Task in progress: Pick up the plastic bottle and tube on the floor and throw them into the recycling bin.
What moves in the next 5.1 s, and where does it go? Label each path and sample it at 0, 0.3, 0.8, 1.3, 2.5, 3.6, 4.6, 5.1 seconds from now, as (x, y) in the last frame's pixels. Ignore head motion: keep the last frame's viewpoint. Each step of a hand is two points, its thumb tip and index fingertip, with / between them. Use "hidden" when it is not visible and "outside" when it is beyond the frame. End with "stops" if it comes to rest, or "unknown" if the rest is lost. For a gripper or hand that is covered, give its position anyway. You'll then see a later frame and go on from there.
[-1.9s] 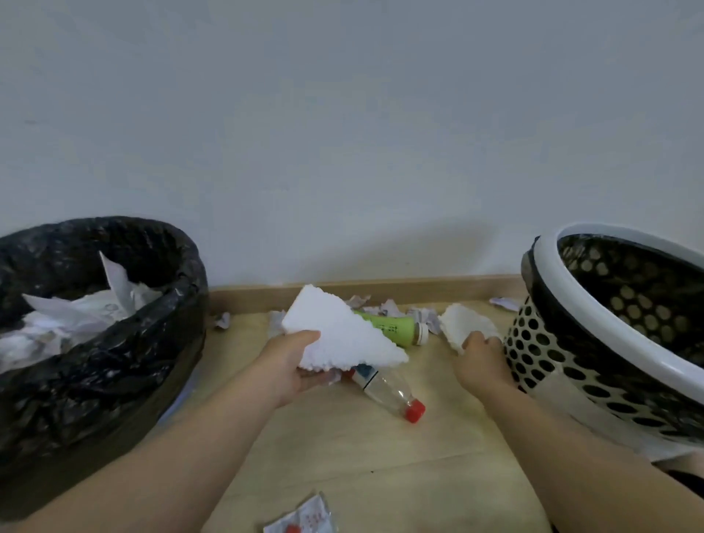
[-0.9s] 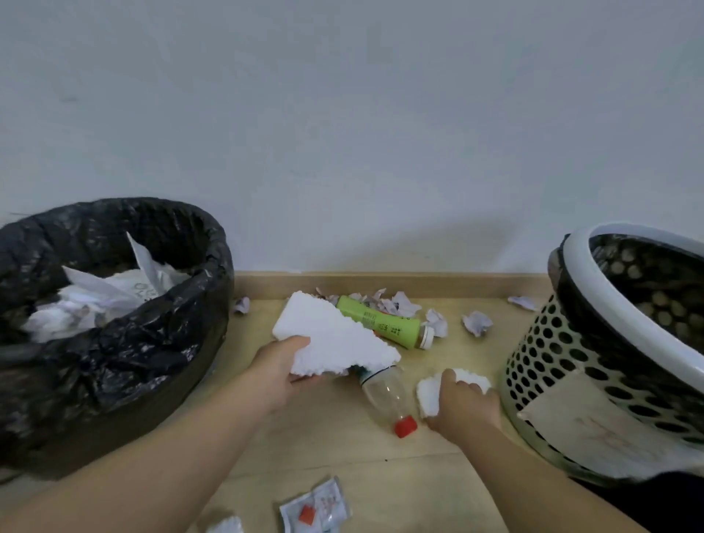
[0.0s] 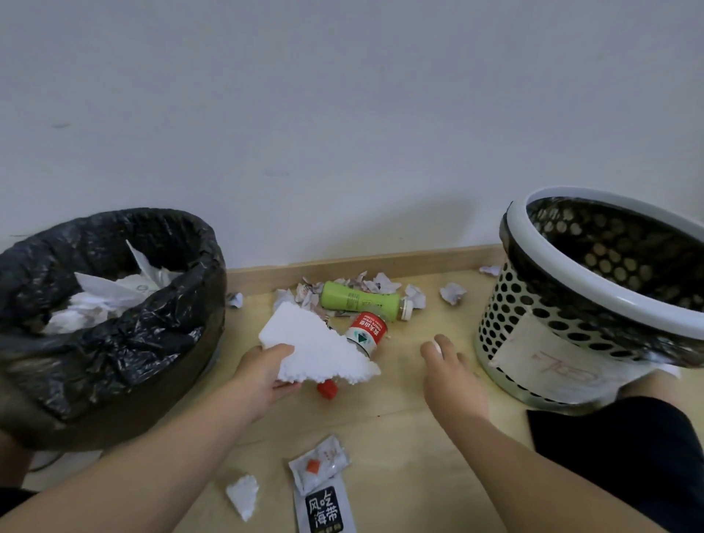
large white foam slab: (313, 348) (313, 318) (320, 229) (134, 210) (108, 297) (110, 291) stops
medium white foam piece: (437, 348) (442, 326) (393, 296) (165, 280) hidden hidden hidden hidden
clear bottle with red cap: (359, 342) (359, 342) (359, 342) (359, 342) (359, 342) (359, 342) (382, 385) (360, 378)
green bottle with white cap: (363, 301) (363, 301) (363, 301) hidden hidden hidden (358, 297) (351, 312)
left hand: (293, 349)/(291, 346) (289, 316)/(286, 306) (279, 215)/(275, 220) (77, 170)/(94, 184) (55, 312)/(87, 291) (138, 220)/(173, 216) (351, 382)/(348, 352) (315, 368)/(316, 364)
right hand: (445, 373)/(426, 346) (472, 328)/(461, 296) (427, 257)/(424, 241) (153, 255)/(200, 227) (139, 290)/(133, 292) (208, 237)/(206, 244) (383, 313)/(394, 284) (361, 343)/(380, 318)

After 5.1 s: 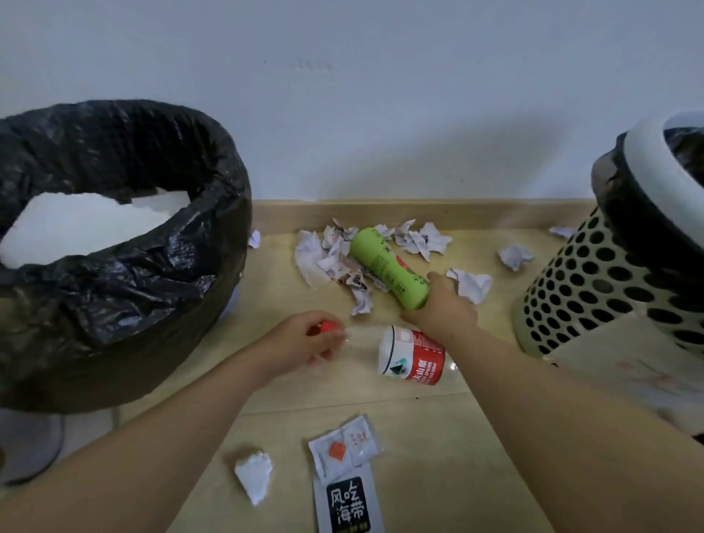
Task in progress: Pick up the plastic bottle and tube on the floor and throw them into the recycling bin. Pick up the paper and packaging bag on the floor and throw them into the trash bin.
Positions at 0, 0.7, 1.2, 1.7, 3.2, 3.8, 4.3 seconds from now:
clear bottle with red cap: (398, 352) (309, 291) (426, 104) outside outside hidden hidden
green bottle with white cap: (389, 268) (420, 303) (698, 207) hidden hidden hidden hidden
small white foam chunk: (254, 476) (254, 476) (254, 476) hidden hidden hidden (266, 444)
left hand: (345, 335)/(347, 332) (297, 200)/(258, 207) (367, 18)/outside unknown
right hand: (401, 308)/(426, 279) (461, 230)/(480, 234) outside unknown

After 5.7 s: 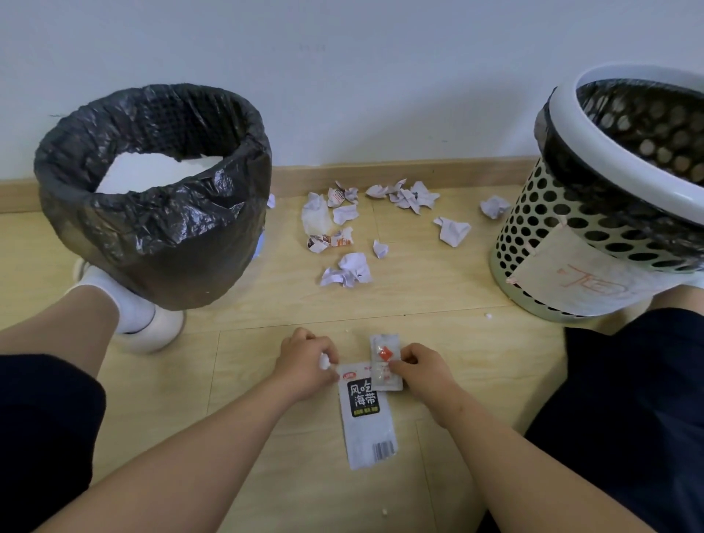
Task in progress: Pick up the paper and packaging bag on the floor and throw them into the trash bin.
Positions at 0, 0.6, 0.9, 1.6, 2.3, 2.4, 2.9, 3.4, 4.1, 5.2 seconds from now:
small white foam chunk: (324, 360) hidden hidden hidden hidden hidden hidden hidden (170, 181) (170, 181)
small sachet with red diamond: (385, 362) (402, 370) (395, 373) (379, 363) (314, 189) (271, 142) (169, 160) (192, 200) hidden hidden
white snack pouch with black label: (366, 414) (363, 432) (353, 431) (350, 367) (299, 164) (252, 116) (148, 136) (174, 179) (187, 172) (187, 172)
left hand: (338, 372)/(337, 358) (372, 381)/(385, 372) (365, 404)/(370, 362) (335, 349)/(343, 345) (304, 190)/(302, 158) (258, 142)/(261, 113) (149, 153)/(138, 132) (171, 193)/(136, 142) (338, 199)/(355, 181) (325, 298)/(334, 282)
right hand: (391, 363)/(397, 366) (403, 366)/(415, 374) (402, 374)/(413, 376) (383, 369)/(386, 371) (315, 191)/(323, 180) (275, 136)/(290, 119) (163, 167)/(160, 154) (187, 188)/(204, 166) (393, 259)/(397, 244) (356, 276)/(361, 283)

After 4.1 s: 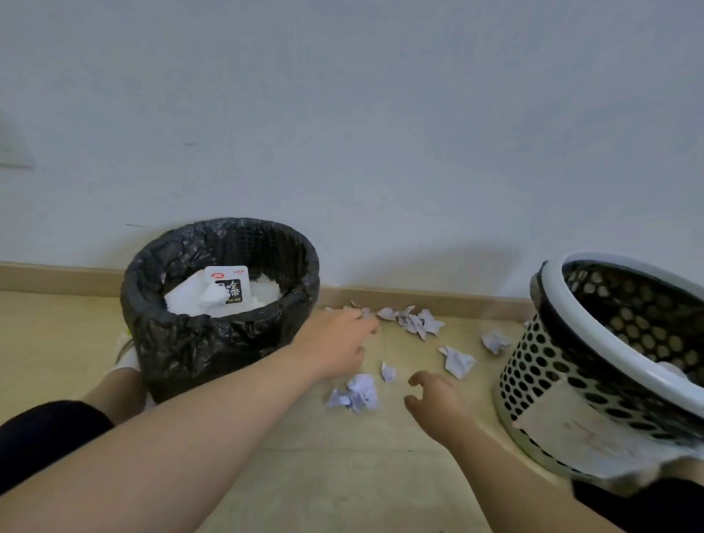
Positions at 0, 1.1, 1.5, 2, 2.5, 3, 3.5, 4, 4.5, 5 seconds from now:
crumpled white paper ball: (363, 391) (363, 395) (377, 420) (397, 457) (404, 449) (474, 486) (426, 416) hidden hidden hidden
folded white paper scrap: (338, 399) (347, 411) (351, 420) (318, 391) (303, 442) hidden hidden hidden hidden hidden
thin white tissue piece: (330, 331) (330, 331) (330, 331) (330, 331) (330, 331) (330, 331) (330, 331) (333, 333) (333, 362) (338, 372)
crumpled white paper wad: (421, 323) (421, 323) (421, 323) (421, 323) (421, 323) (421, 323) (421, 323) (421, 320) (398, 375) (416, 436)
left hand: (363, 334)/(378, 318) (331, 421)/(343, 405) (337, 417)/(341, 437) (300, 403)/(306, 413) (308, 415)/(294, 446) (339, 436)/(341, 434) (329, 382)/(340, 367) (327, 350)/(331, 345) (343, 369)/(330, 372) (334, 408)/(342, 408)
right hand: (406, 392)/(409, 376) (364, 401)/(367, 407) (397, 439)/(397, 433) (397, 451)/(399, 451) (404, 450)/(403, 454) (473, 494)/(465, 459) (422, 410)/(414, 403) (413, 343)/(411, 314) (391, 371)/(401, 368) (410, 425)/(419, 426)

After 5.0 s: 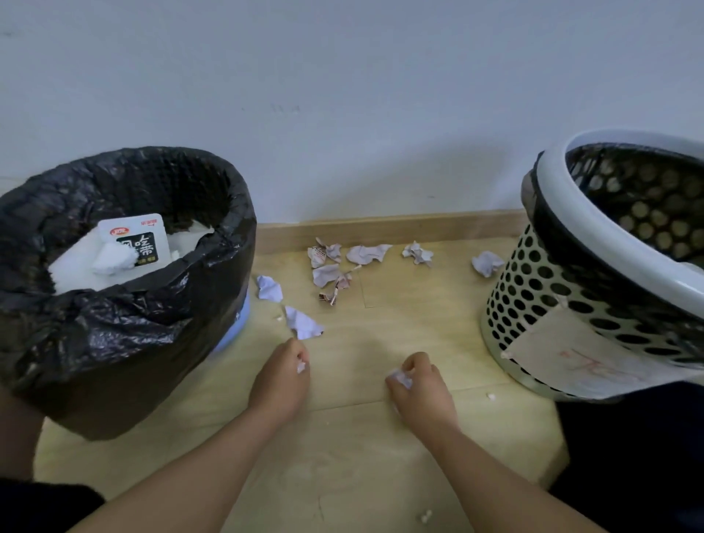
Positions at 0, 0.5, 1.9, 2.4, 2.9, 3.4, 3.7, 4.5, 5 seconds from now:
thin white tissue piece: (303, 324) (324, 355) (75, 226) hidden hidden hidden hidden hidden hidden
crumpled white paper wad: (400, 380) (395, 382) (161, 222) hidden hidden hidden hidden hidden hidden
long white paper scrap: (367, 254) (367, 254) (367, 254) (367, 254) (367, 254) (367, 254) (367, 254) (367, 254) (346, 296)
crumpled printed wrapper: (336, 290) (336, 290) (336, 290) (336, 290) (336, 290) (336, 290) (336, 290) (336, 290) (329, 335)
left hand: (304, 365)/(311, 365) (323, 353)/(318, 354) (31, 208)/(51, 190) (32, 163)/(65, 184) outside/(33, 139) (188, 239)/(236, 218) (292, 272)/(328, 268) (322, 277)/(304, 262) (309, 312)/(321, 287)
right hand: (392, 370)/(402, 370) (385, 376)/(386, 378) (160, 174)/(169, 169) (171, 169)/(182, 191) (237, 228)/(232, 255) (342, 310)/(328, 321) (399, 335)/(382, 338) (380, 261)/(375, 251) (353, 301)/(347, 287)

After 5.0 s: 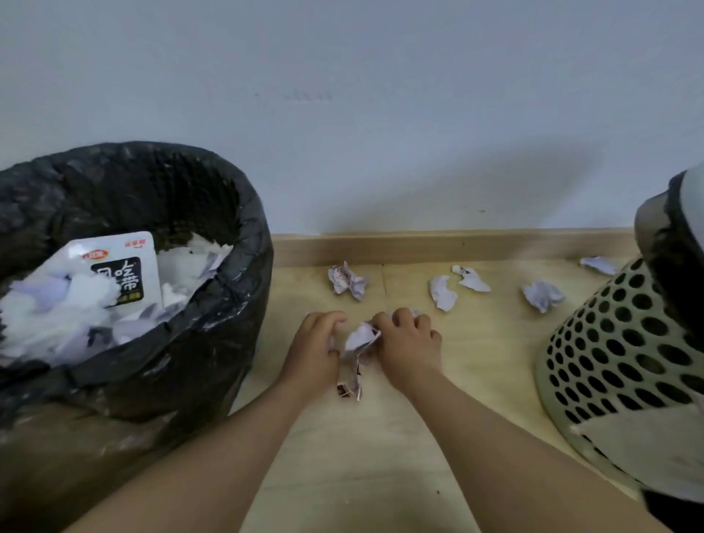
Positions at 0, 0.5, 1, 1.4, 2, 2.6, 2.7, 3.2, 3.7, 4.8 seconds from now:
long white paper scrap: (374, 331) (399, 404) hidden hidden hidden hidden hidden hidden hidden hidden
crumpled printed wrapper: (352, 376) (343, 437) (343, 437) (368, 426) (349, 430) stops
curled white paper scrap: (442, 292) (442, 292) (442, 292) (442, 292) (442, 292) (438, 298) (439, 303) (444, 329) hidden hidden
flat white paper scrap: (472, 279) (472, 279) (472, 279) (472, 279) (472, 279) (472, 279) (472, 279) (472, 279) (462, 275) (420, 460)
small printed paper scrap: (339, 279) (339, 279) (339, 279) (339, 279) (339, 279) (339, 279) (339, 279) (339, 279) (339, 279) (348, 397)
left hand: (329, 347)/(343, 316) (320, 419)/(339, 418) (317, 384)/(345, 390) (363, 395)/(363, 378) (329, 336)/(342, 325) (376, 307)/(368, 307) (374, 311)/(367, 314) (374, 310)/(376, 281) (391, 305)/(379, 312) (347, 409)/(336, 409)
right hand: (382, 337)/(375, 317) (409, 414)/(397, 387) (422, 413)/(422, 406) (424, 417)/(416, 399) (456, 353)/(448, 342) (429, 300)/(435, 292) (427, 305)/(436, 306) (446, 331)/(436, 324) (465, 296)/(463, 263) (409, 425)/(398, 431)

